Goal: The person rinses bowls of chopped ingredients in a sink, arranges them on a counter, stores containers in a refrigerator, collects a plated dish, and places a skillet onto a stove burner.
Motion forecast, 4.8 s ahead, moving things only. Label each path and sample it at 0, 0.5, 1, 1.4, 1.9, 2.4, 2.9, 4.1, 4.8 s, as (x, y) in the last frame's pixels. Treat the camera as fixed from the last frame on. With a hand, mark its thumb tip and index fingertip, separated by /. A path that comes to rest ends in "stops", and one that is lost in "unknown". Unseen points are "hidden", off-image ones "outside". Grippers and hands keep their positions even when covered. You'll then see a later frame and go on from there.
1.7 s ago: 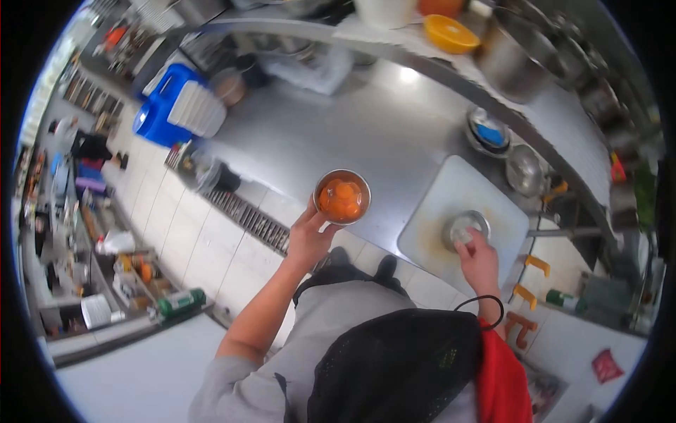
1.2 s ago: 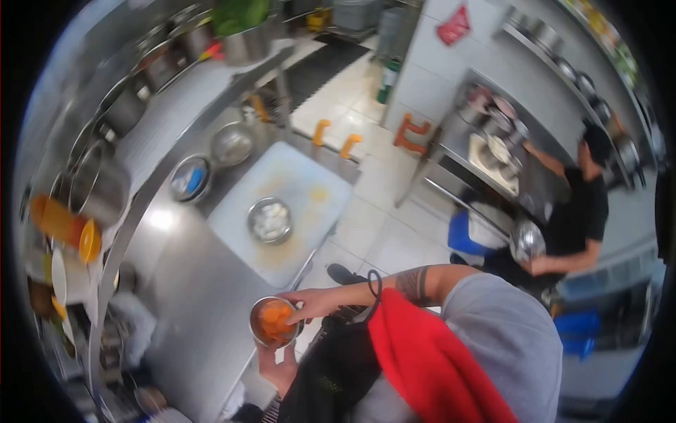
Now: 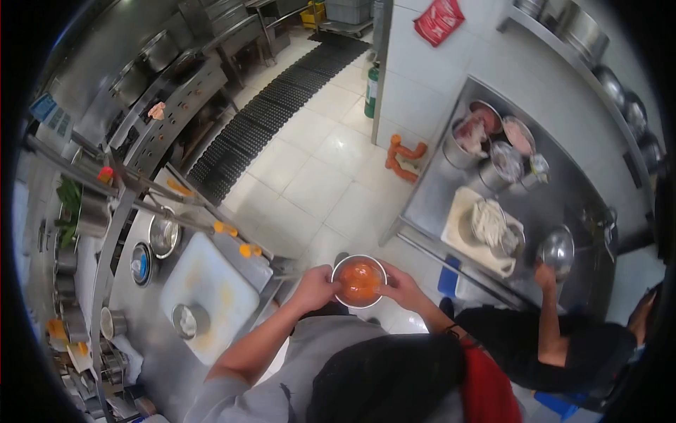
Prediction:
steel cup of carrot slices: (359, 281) (318, 130) (274, 80) (270, 59) (275, 19) (281, 4) outside outside outside
left hand: (340, 285)/(332, 286) (300, 130)/(296, 135) (263, 85)/(260, 87) (261, 62)/(258, 64) (269, 22)/(266, 23) (275, 6)/(274, 7) outside outside outside
right hand: (377, 288)/(377, 259) (414, 151)/(407, 152) (334, 58)/(334, 62) (357, 73)/(360, 76) (341, 32)/(341, 35) (348, 21)/(348, 23) outside/(327, 0) outside outside

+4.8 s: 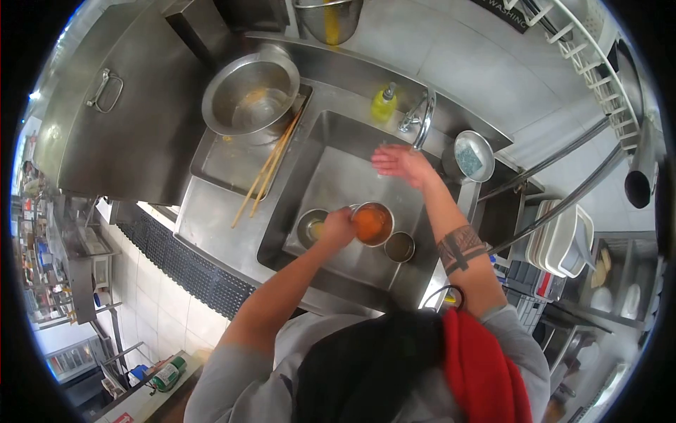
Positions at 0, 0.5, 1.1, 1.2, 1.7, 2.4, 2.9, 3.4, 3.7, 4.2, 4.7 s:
steel cup of carrot slices: (372, 224) (424, 163) (393, 171) (393, 172) (365, 182) (399, 186) (381, 183) (390, 190) (391, 186) (390, 179) (386, 180)
left hand: (354, 222)/(351, 220) (410, 167)/(403, 166) (381, 175)/(374, 172) (384, 177)/(378, 174) (389, 193)/(384, 184) (378, 190)/(377, 192) (368, 192)/(369, 192) (375, 195)/(374, 196) (379, 191)/(371, 179) (387, 187)/(369, 168) (395, 188)/(372, 164)
right hand: (384, 151)/(381, 153) (421, 169)/(417, 168) (381, 174)/(382, 167) (377, 177)/(379, 169) (375, 178)/(368, 175) (383, 189)/(381, 183) (395, 172)/(394, 168) (411, 189)/(415, 192) (414, 190)/(417, 192) (394, 178)/(392, 169) (386, 178)/(372, 177)

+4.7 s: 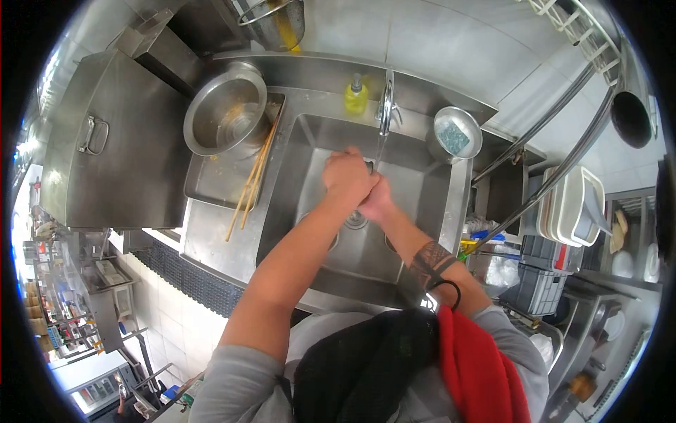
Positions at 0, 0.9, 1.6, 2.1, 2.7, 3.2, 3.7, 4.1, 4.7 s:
steel cup of carrot slices: (365, 169) (375, 177) (358, 169) (322, 187) (375, 169) (365, 170) (309, 218) (220, 304) (161, 368)
left hand: (374, 175)/(347, 155) (362, 188)/(363, 184) (362, 176)/(341, 167) (358, 189)/(336, 170) (363, 180)/(363, 178) (350, 180)/(351, 178) (290, 230)/(297, 223) (207, 315)/(216, 303) (165, 377)/(169, 373)
right hand: (366, 167)/(353, 168) (398, 154)/(395, 156) (366, 171)/(365, 162) (346, 188)/(335, 181) (403, 155)/(399, 152) (396, 106)/(394, 107) (350, 235)/(348, 211) (235, 313)/(212, 291) (192, 301)/(194, 299)

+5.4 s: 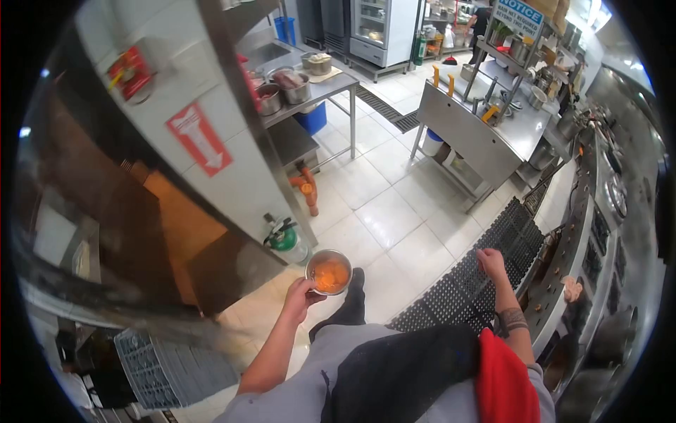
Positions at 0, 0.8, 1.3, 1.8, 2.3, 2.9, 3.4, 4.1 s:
steel cup of carrot slices: (328, 273) (368, 84) (379, 55) (416, 46) (460, 62) (456, 65) hidden hidden
steel cup of white vegetable pieces: hidden (469, 72) (469, 72) (471, 71) (450, 59) (360, 41) (320, 36) (263, 49)
left hand: (314, 282)/(318, 281) (358, 83)/(361, 88) (373, 53)/(374, 56) (410, 42)/(411, 45) (456, 58)/(456, 61) (442, 68)/(442, 71) (326, 32)/(322, 39) (268, 45)/(264, 52)
right hand: (479, 257)/(479, 267) (440, 156)/(444, 162) (436, 54)/(435, 58) (469, 70)/(467, 73) (445, 58)/(442, 59) (357, 37)/(358, 38) (316, 33)/(316, 34) (246, 53)/(237, 53)

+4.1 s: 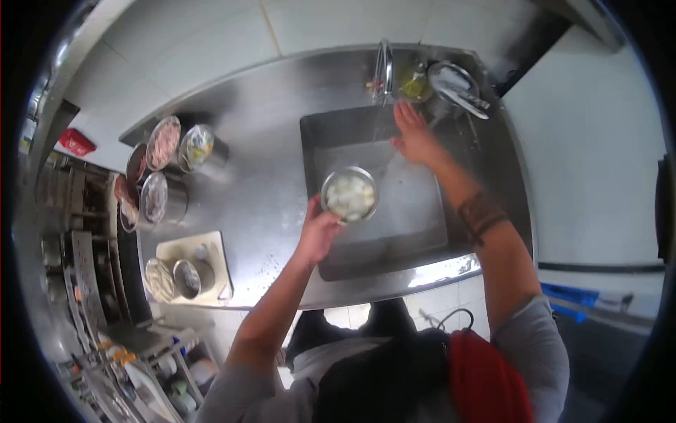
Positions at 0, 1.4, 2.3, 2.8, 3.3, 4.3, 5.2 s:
steel cup of white vegetable pieces: (350, 196) (364, 138) (379, 135) (383, 145) (383, 134) hidden (379, 144)
left hand: (336, 215)/(326, 195) (371, 121)/(343, 128) (366, 136)/(365, 143) (364, 141)/(372, 145) (363, 127)/(368, 132) (386, 139)/(362, 148) (361, 138)/(371, 144)
right hand: (393, 140)/(397, 109) (370, 131)/(361, 136) (370, 147)/(369, 148) (404, 113)/(399, 115) (397, 125)/(389, 117) (375, 133)/(361, 143) (389, 97)/(386, 97)

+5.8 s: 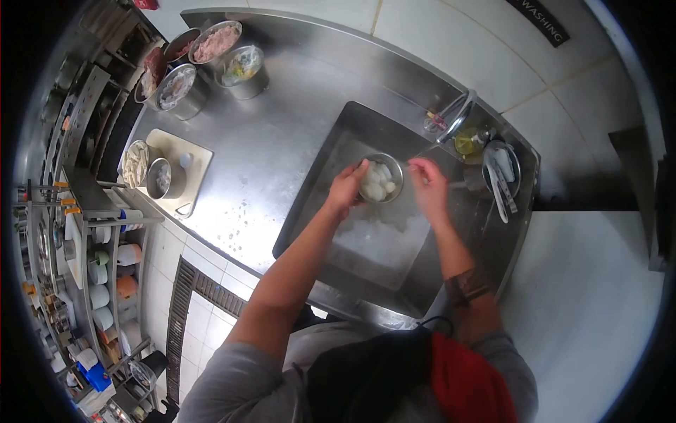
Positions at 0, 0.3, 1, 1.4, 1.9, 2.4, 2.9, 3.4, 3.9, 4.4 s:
steel cup of white vegetable pieces: (378, 179) (365, 185) (205, 268) (135, 299) (99, 297) (61, 273) (60, 252) stops
left hand: (367, 162)/(365, 166) (353, 173)/(351, 174) (186, 261)/(204, 250) (123, 300)/(133, 293) (92, 304)/(101, 301) (58, 283)/(65, 277) (62, 281)/(66, 279) (38, 265)/(38, 264) (42, 277)/(41, 274) (53, 301)/(47, 298)
right hand: (418, 165)/(417, 160) (432, 154)/(444, 138) (415, 159)/(430, 146) (323, 203)/(332, 197) (90, 267)/(86, 261) (64, 274)/(61, 270) (63, 252)/(62, 249) unknown

